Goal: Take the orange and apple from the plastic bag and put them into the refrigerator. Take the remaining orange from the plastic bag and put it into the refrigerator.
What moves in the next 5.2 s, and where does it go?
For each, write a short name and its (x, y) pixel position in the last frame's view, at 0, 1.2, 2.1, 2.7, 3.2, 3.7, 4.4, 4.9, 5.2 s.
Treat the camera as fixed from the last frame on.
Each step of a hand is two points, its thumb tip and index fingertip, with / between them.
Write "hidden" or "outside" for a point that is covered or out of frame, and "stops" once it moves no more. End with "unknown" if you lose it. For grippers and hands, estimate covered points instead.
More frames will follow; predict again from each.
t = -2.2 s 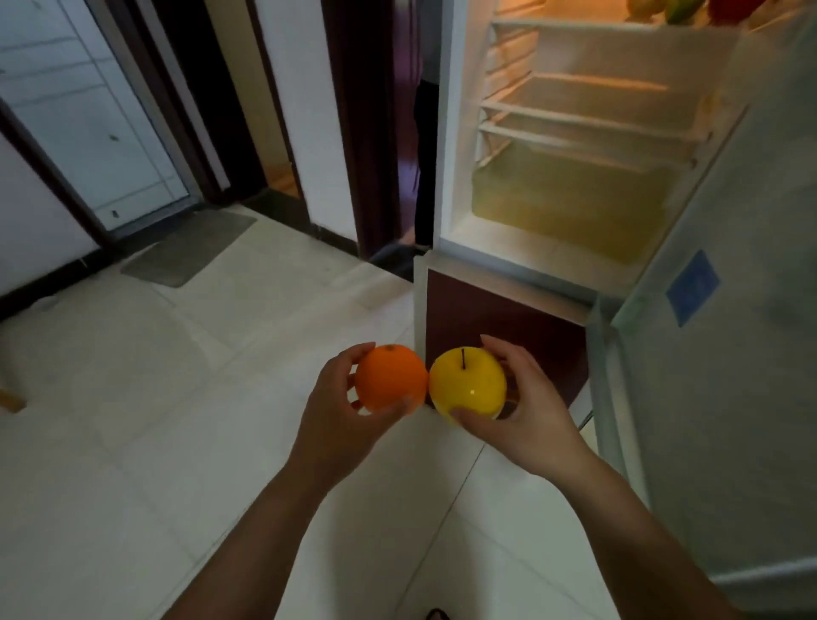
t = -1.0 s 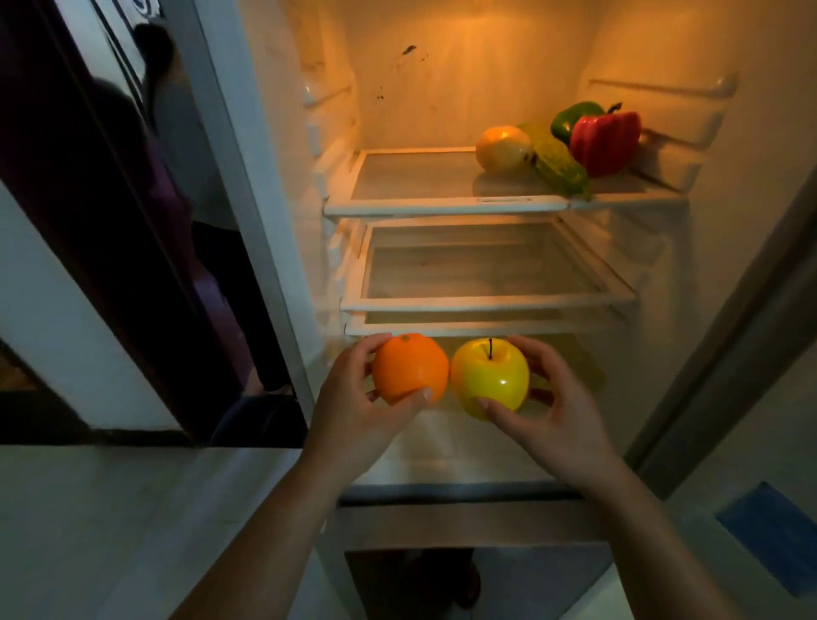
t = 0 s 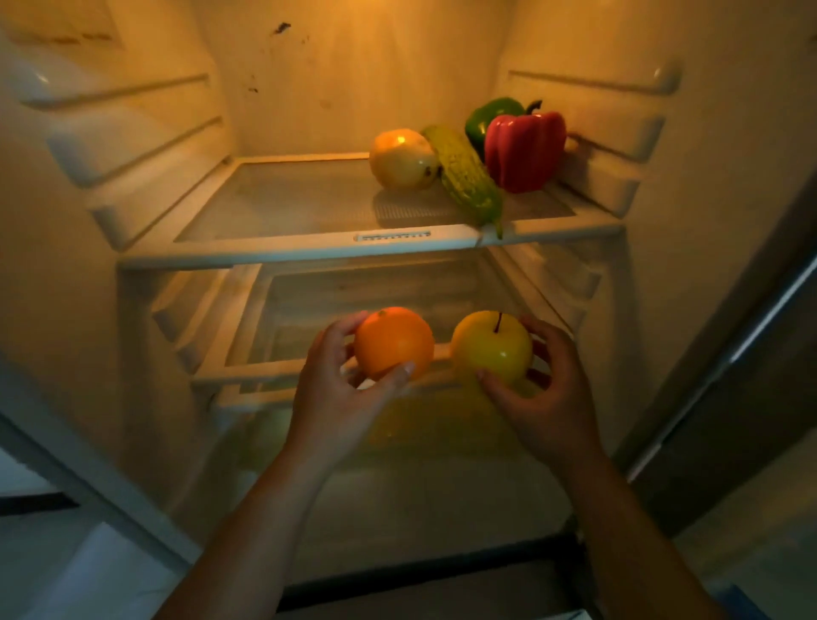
yellow apple: (492, 349) (493, 293) (490, 265) (490, 265) (490, 265) (490, 265) (490, 265) hidden hidden
orange: (394, 344) (404, 320) (423, 315) (497, 301) (514, 300) (516, 294) (513, 289) (513, 289) hidden
left hand: (409, 372)/(377, 316) (415, 337)/(388, 283) (436, 328)/(412, 278) (529, 319)/(496, 268) (473, 302)/(474, 277) (438, 328)/(442, 293) outside unknown
right hand: (478, 375)/(516, 317) (478, 329)/(508, 283) (490, 312)/(523, 265) (521, 334)/(548, 291) (501, 310)/(536, 275) (505, 307)/(544, 269) outside/(539, 599) unknown

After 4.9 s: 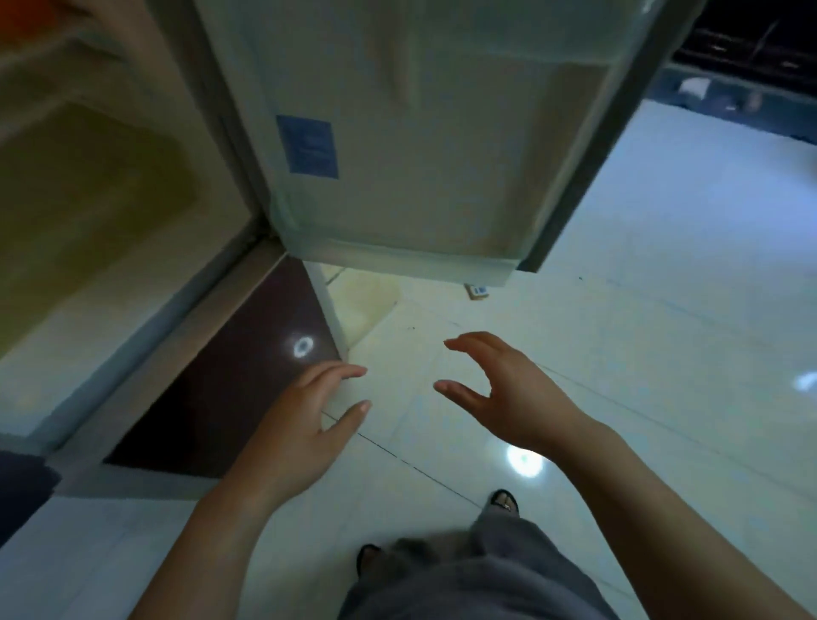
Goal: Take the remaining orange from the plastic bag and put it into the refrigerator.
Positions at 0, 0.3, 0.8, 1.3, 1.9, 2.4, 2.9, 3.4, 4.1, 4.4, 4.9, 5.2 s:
left hand: (368, 401)/(372, 368) (553, 392)/(554, 366) outside (756, 218)/(743, 209) (627, 119)/(608, 115) (558, 102)/(539, 103) (431, 76)/(418, 79) (342, 141)/(331, 147) (312, 184)/(304, 191) (315, 190)/(314, 205) (331, 213)/(320, 219) (341, 217)/(333, 224)
right hand: (432, 381)/(438, 332) (631, 398)/(621, 360) outside (803, 207)/(776, 211) (644, 92)/(623, 101) (559, 79)/(538, 88) (445, 72)/(432, 78) (338, 118)/(329, 125) (313, 173)/(305, 180) (311, 179)/(306, 186) (325, 200)/(318, 207) (327, 200)/(317, 206)

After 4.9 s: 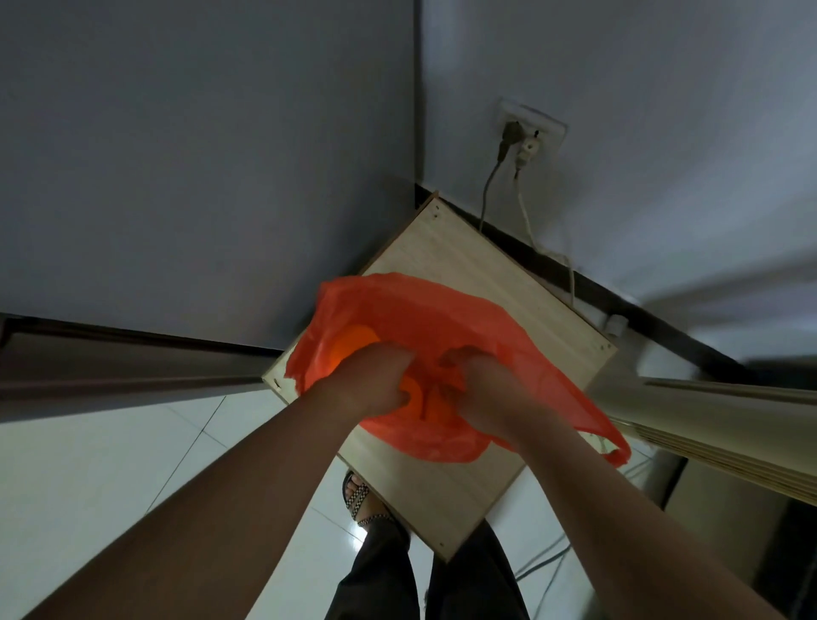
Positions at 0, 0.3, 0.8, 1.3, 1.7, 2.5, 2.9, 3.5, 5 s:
orange: (405, 396) (404, 403) (412, 352) (396, 367) (396, 361) (461, 435) hidden hidden hidden
orange: (443, 405) (443, 405) (449, 399) (448, 404) (448, 403) (640, 454) hidden hidden hidden
left hand: (409, 390)/(415, 359) (412, 413)/(412, 387) (425, 366)/(416, 303) (411, 374)/(389, 313) (409, 369)/(388, 309) (458, 420)/(405, 305) unknown
right hand: (439, 377)/(436, 354) (444, 381)/(440, 351) (445, 374)/(441, 345) (427, 411)/(434, 370) (434, 416)/(435, 374) (582, 463)/(610, 332) unknown

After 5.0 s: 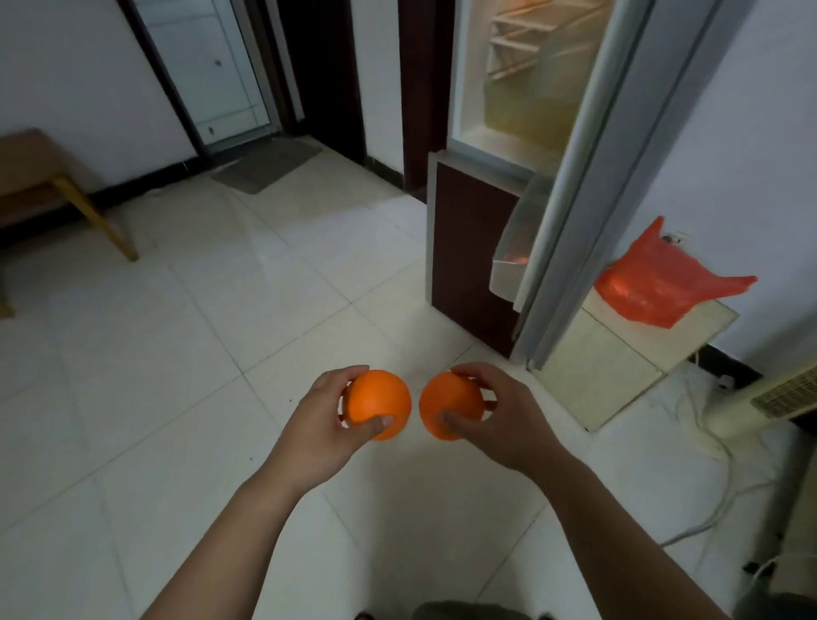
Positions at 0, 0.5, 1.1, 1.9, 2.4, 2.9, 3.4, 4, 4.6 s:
orange: (378, 404) (343, 288) (379, 153) (503, 27) (546, 4) outside outside outside outside
orange: (451, 405) (401, 310) (423, 170) (524, 71) (564, 59) (584, 42) (587, 48) stops
left hand: (388, 417)/(368, 363) (355, 304)/(347, 266) (386, 169)/(380, 147) (506, 42)/(518, 21) (548, 20)/outside (586, 9)/outside (608, 9)/outside (604, 19)/outside (616, 15)/outside
right hand: (438, 414)/(451, 366) (389, 313)/(406, 280) (413, 170)/(427, 148) (512, 67)/(533, 51) (552, 57)/(575, 38) (571, 41)/(594, 21) (575, 46)/(599, 28) stops

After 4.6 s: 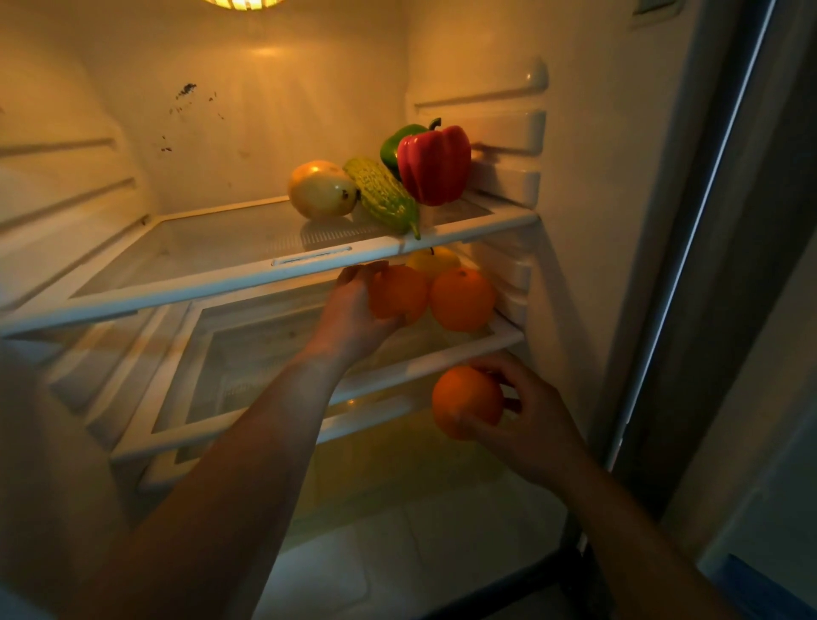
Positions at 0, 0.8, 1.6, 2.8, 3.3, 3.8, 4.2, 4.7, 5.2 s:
orange: (467, 401) (423, 360) (393, 340) (402, 327) (402, 327) hidden hidden hidden hidden
left hand: (407, 314)/(383, 259) (386, 364)/(388, 341) (402, 362)/(379, 306) (350, 361)/(339, 323) (367, 550)/(360, 500) outside unknown
right hand: (456, 420)/(466, 365) (415, 375)/(434, 314) (413, 349)/(424, 311) (403, 352)/(426, 307) (436, 563)/(441, 511) outside unknown

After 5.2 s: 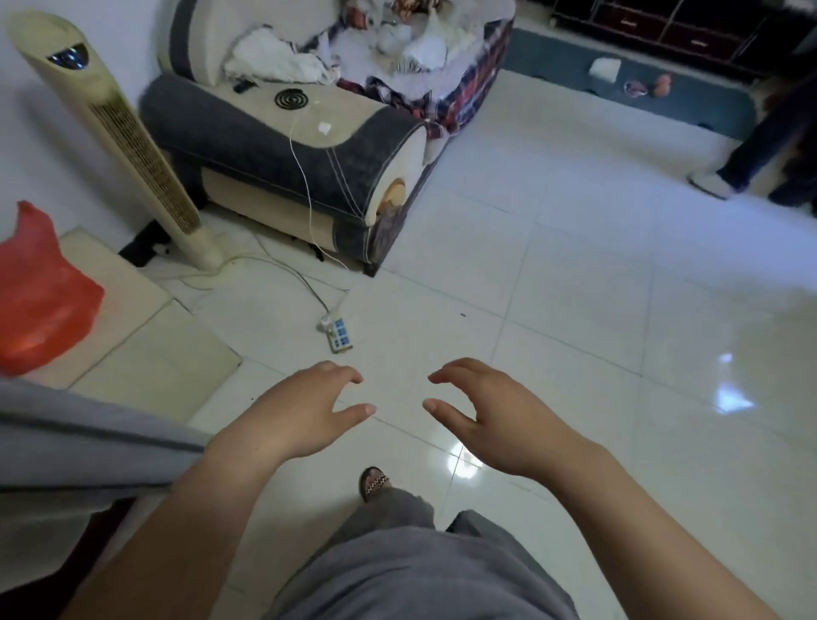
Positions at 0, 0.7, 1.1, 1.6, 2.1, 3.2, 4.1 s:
orange: hidden (18, 349) (18, 349) (18, 349) (18, 349) (15, 348) outside
left hand: (374, 403)/(366, 374) (292, 221)/(268, 226) (191, 199)/(167, 211) outside outside (19, 317)/(16, 321) outside
right hand: (424, 396)/(424, 372) (303, 179)/(293, 183) (195, 170)/(183, 177) outside outside outside outside

